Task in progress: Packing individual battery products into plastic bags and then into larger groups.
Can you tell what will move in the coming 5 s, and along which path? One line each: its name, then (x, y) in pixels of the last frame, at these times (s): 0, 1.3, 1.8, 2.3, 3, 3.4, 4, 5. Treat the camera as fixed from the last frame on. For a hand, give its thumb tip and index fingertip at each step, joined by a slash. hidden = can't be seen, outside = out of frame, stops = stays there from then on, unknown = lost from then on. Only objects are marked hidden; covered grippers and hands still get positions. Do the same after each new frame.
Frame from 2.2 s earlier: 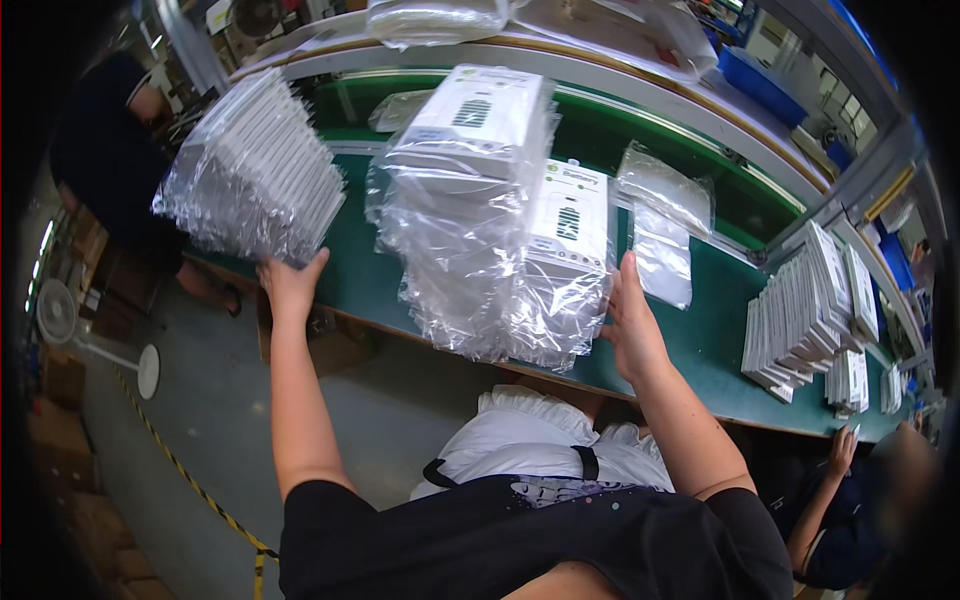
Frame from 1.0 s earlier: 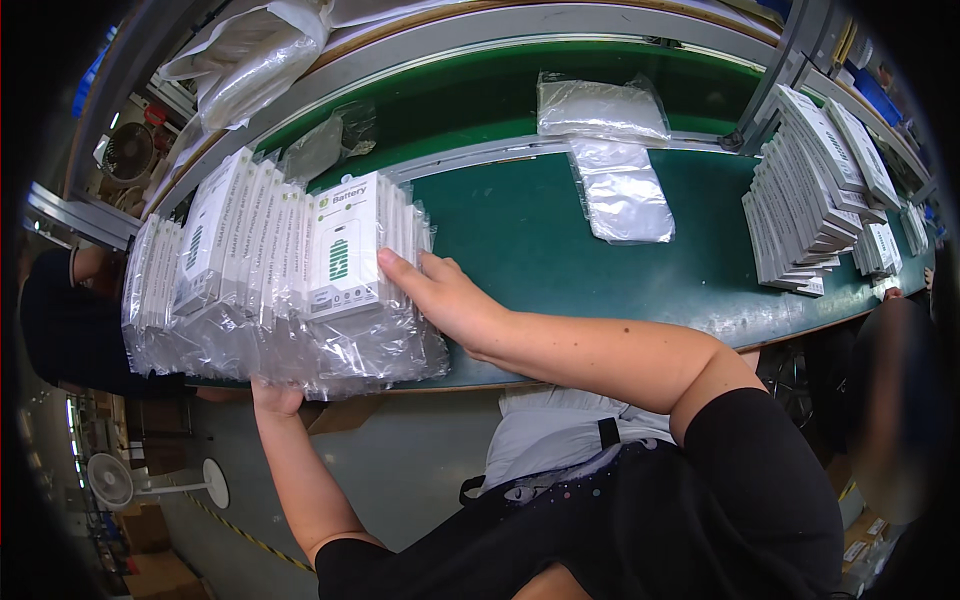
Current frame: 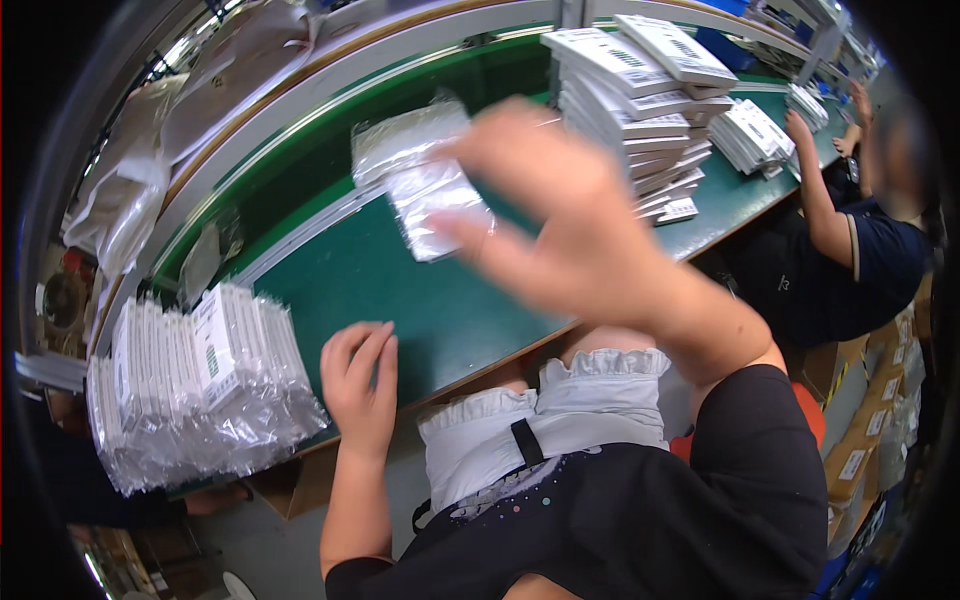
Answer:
white battery box: (607, 60) (491, 296) (475, 297) (488, 292) (445, 282) (543, 240) (436, 328) (121, 334)
clear plastic bag: (438, 207) (444, 191) (445, 188) (442, 195) (411, 247) (554, 244) (426, 323) (112, 364)
left hand: (383, 347)/(383, 327) (430, 257)/(436, 234) (427, 246)/(432, 235) (415, 257)/(423, 247) (403, 254)/(411, 241) (459, 280)/(498, 275) (387, 376)/(414, 301) (120, 368)/(110, 356)
right hand: (445, 225)/(459, 164) (500, 265)/(468, 253) (481, 261)/(451, 249) (485, 269)/(469, 240) (478, 311)/(474, 256) (576, 222)/(552, 198) (493, 266)/(478, 256) (506, 243)/(493, 242)

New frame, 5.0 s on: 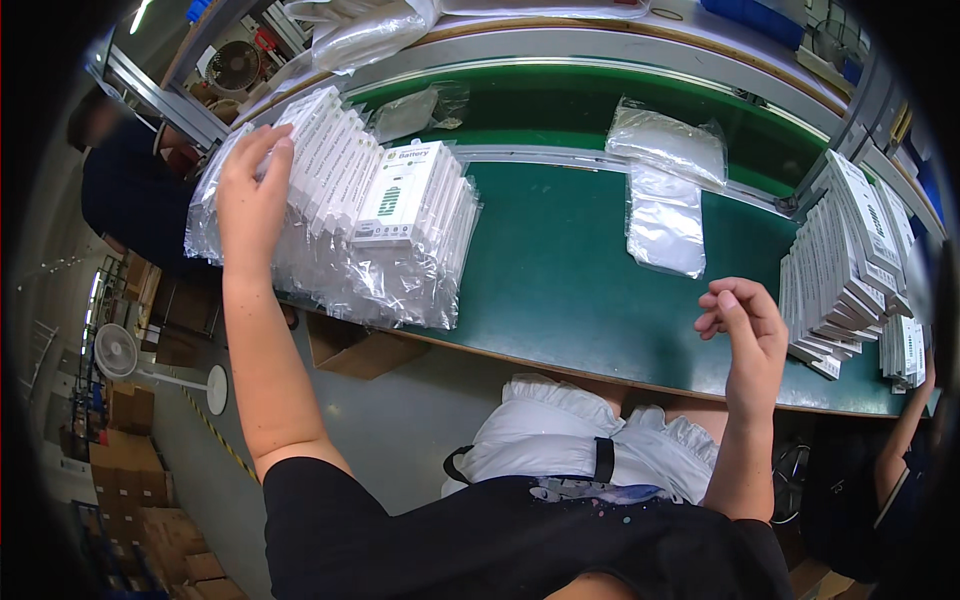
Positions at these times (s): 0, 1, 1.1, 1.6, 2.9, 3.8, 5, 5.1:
white battery box: (862, 210) (873, 200) (877, 212) (678, 329) (646, 285) (621, 265) (301, 110) (307, 102)
clear plastic bag: (666, 220) (666, 220) (666, 220) (671, 223) (644, 240) (604, 280) (296, 119) (302, 111)
left hand: (291, 141)/(284, 126) (646, 252)/(659, 241) (648, 253)/(661, 240) (647, 244)/(652, 237) (640, 250)/(645, 237) (576, 299)/(619, 265) (318, 117)/(282, 99) (320, 131)/(293, 106)
right hand: (727, 295)/(715, 285) (865, 207)/(873, 185) (878, 220)/(873, 191) (710, 293)/(679, 279) (659, 308)/(668, 275) (727, 294)/(728, 264) (739, 282)/(731, 278) (739, 284)/(733, 280)

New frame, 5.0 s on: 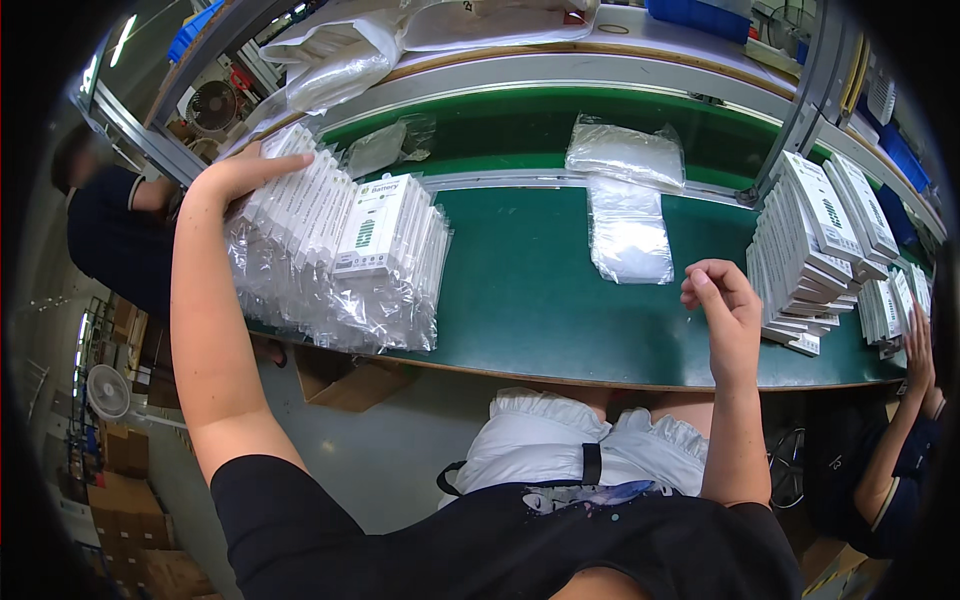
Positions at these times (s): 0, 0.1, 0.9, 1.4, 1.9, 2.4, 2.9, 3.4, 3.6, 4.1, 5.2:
white battery box: (821, 206) (821, 206) (821, 206) (793, 184) (723, 283) (643, 330) (629, 318) (604, 295) (602, 264) (711, 308) (383, 196)
clear plastic bag: (630, 232) (630, 232) (630, 232) (630, 232) (632, 234) (630, 235) (608, 233) (598, 266) (598, 244) (708, 314) (380, 205)
left hand: (294, 157)/(259, 140) (296, 170)/(270, 146) (359, 130)/(297, 81) (606, 284)/(627, 276) (612, 272)/(615, 266) (597, 262)/(600, 259) (583, 284)/(599, 268) (591, 257)/(595, 252) (585, 241)/(593, 230) (633, 306)/(660, 301) (387, 242)/(377, 202)
right hand: (699, 275)/(692, 273) (699, 277)/(694, 274) (794, 266)/(794, 251) (784, 204)/(808, 188) (739, 257)/(702, 268) (656, 308)/(641, 286) (637, 307)/(647, 269) (614, 305)/(624, 290) (617, 331)/(646, 250) (710, 323)/(713, 304) (782, 299)/(767, 287)

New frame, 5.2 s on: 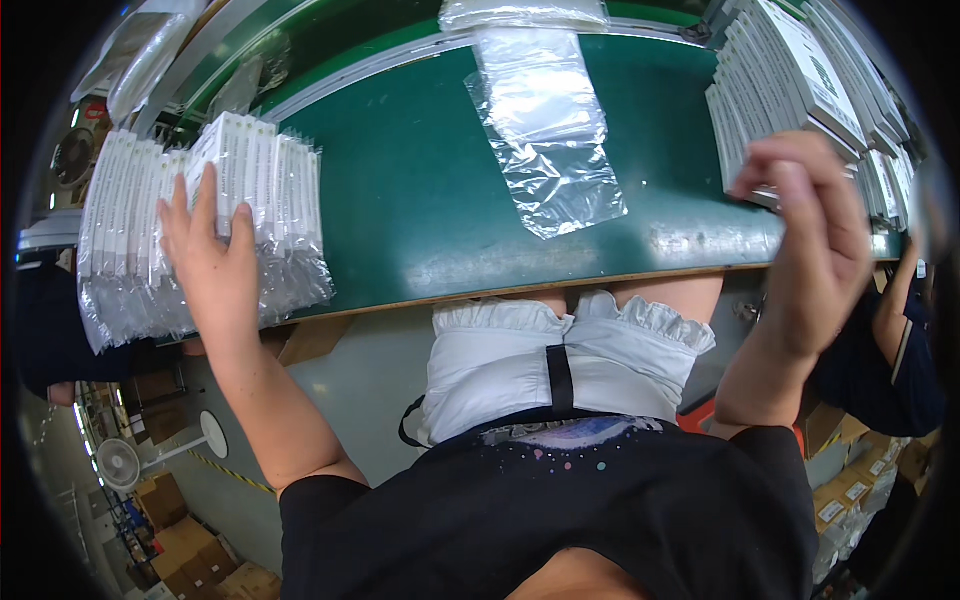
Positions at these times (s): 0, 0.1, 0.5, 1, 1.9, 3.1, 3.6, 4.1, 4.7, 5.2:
tall stack of bagged battery boxes: (123, 232) (123, 232) (123, 232) (123, 232) (123, 232) (123, 232) (123, 232) (123, 232) (123, 232) (145, 244)
white battery box: (207, 165) (199, 198) (199, 198) (199, 198) (199, 198) (199, 198) (199, 198) (199, 198) hidden hidden
white battery box: (810, 72) (810, 72) (779, 58) (818, 168) (589, 288) (509, 216) (631, 215) (478, 214) (201, 175) (197, 204)
clear plastic bag: (207, 177) (200, 215) (200, 215) (200, 215) (200, 215) (200, 215) (200, 215) (200, 215) hidden hidden
clear plastic bag: (552, 165) (552, 165) (551, 161) (551, 164) (476, 148) (488, 183) (610, 247) (463, 231) (203, 182) (198, 225)
left hand: (230, 211)/(204, 174) (237, 210)/(210, 165) (533, 240)/(548, 222) (537, 219)/(524, 211) (502, 198)/(508, 195) (501, 199)/(508, 174) (531, 236)/(591, 220) (405, 283)/(409, 201) (244, 222)/(193, 197) (179, 305)/(186, 283)
right hand: (785, 166)/(758, 146) (888, 170)/(874, 122) (759, 50)/(788, 55) (844, 154)/(791, 58) (600, 268)/(563, 207) (551, 284)/(561, 215) (602, 285)/(576, 268) (605, 153)/(591, 127) (384, 246)/(396, 172) (282, 135)/(331, 142)

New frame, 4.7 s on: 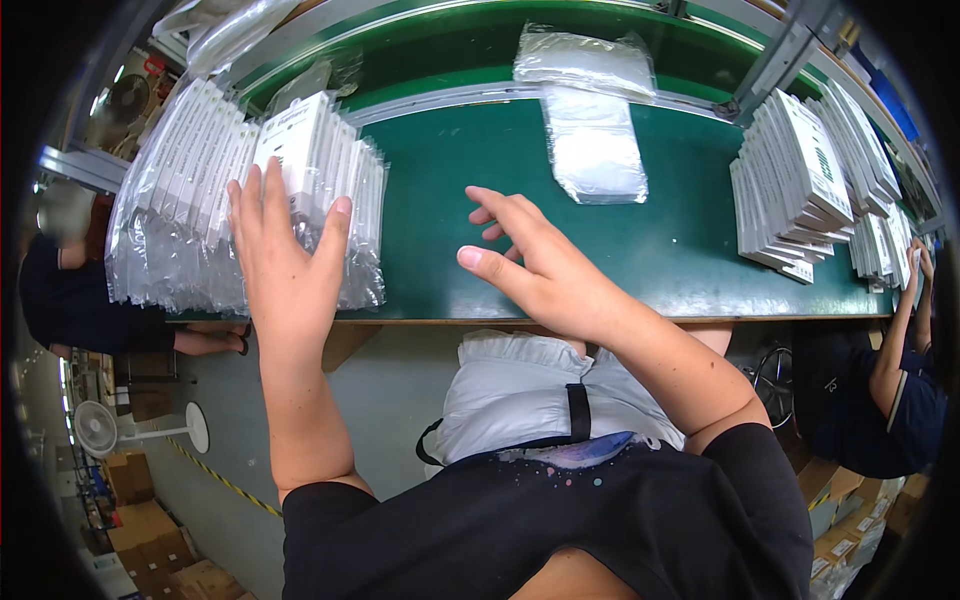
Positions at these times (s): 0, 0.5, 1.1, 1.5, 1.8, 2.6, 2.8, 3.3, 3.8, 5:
short stack of bagged battery boxes: (333, 202) (333, 202) (314, 213) (310, 214) (310, 213) (310, 213) (313, 210) (305, 197) (314, 212) (314, 212)
white battery box: (290, 147) (278, 173) (278, 173) (278, 173) (278, 173) (278, 173) (278, 173) (278, 153) (276, 162) (276, 162)
white battery box: (814, 154) (814, 154) (814, 154) (814, 154) (814, 154) (814, 154) (814, 154) (814, 154) (814, 154) (608, 298)
clear plastic bag: (290, 154) (275, 193) (275, 193) (275, 193) (275, 193) (275, 193) (275, 193) (275, 168) (274, 176) (274, 176)
left hand: (327, 204)/(279, 165) (212, 275)/(223, 256) (199, 227)/(220, 206) (193, 253)/(213, 228) (235, 371)/(272, 344) (274, 329)/(315, 332) (302, 355)/(305, 349) (294, 216)/(293, 189) (478, 237)/(493, 207) (578, 216)/(580, 204)
right hand: (467, 256)/(477, 196) (378, 134)/(405, 157) (349, 133)/(356, 165) (377, 115)/(390, 151) (381, 59)/(376, 76) (353, 205)/(380, 184) (346, 219)/(370, 196) (331, 241)/(337, 183) (837, 148)/(847, 84) (637, 260)/(605, 224)

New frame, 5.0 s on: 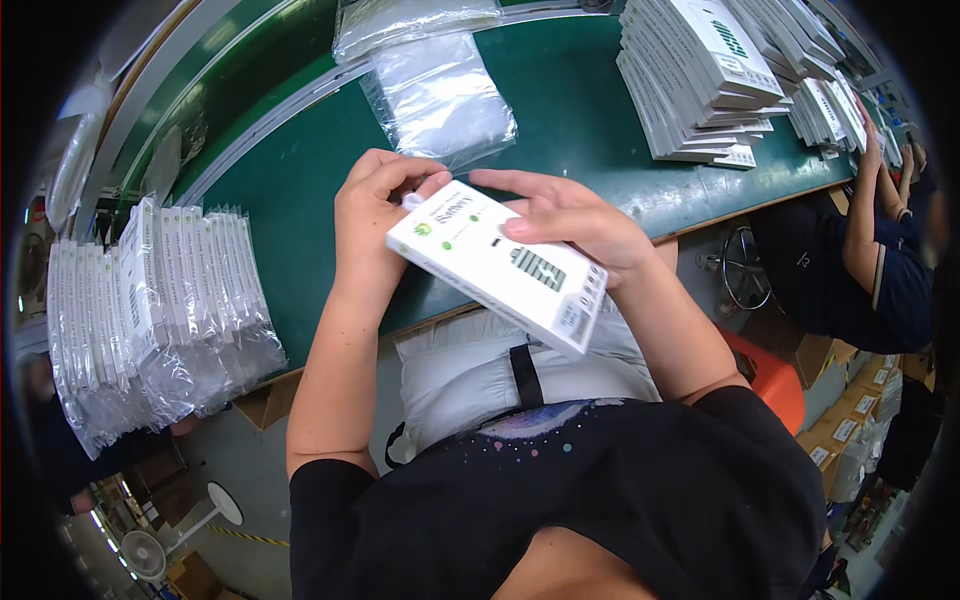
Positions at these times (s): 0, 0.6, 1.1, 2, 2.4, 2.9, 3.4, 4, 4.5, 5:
white battery box: (502, 265) (491, 240) (486, 253) (444, 231) (405, 215) (447, 213) (517, 185) (456, 269) (116, 282) (96, 345)
clear plastic bag: (435, 112) (414, 124) (439, 173) (410, 186) (369, 172) (409, 181) (512, 191) (445, 281) (122, 291) (103, 358)
left hand: (439, 187)/(438, 172) (420, 211)/(426, 189) (406, 211)/(406, 204) (413, 207)/(425, 186) (330, 191)/(393, 166) (445, 219)/(472, 182) (425, 258)/(504, 230) (410, 335)/(411, 268) (139, 335)/(102, 306) unknown
right hand: (515, 217)/(476, 181) (501, 214)/(502, 170) (493, 235)/(493, 193) (481, 330)/(476, 169) (487, 310)/(456, 243) (517, 292)/(533, 182) (500, 303)/(464, 288) (553, 194)/(550, 193) (541, 134)/(514, 136) unknown

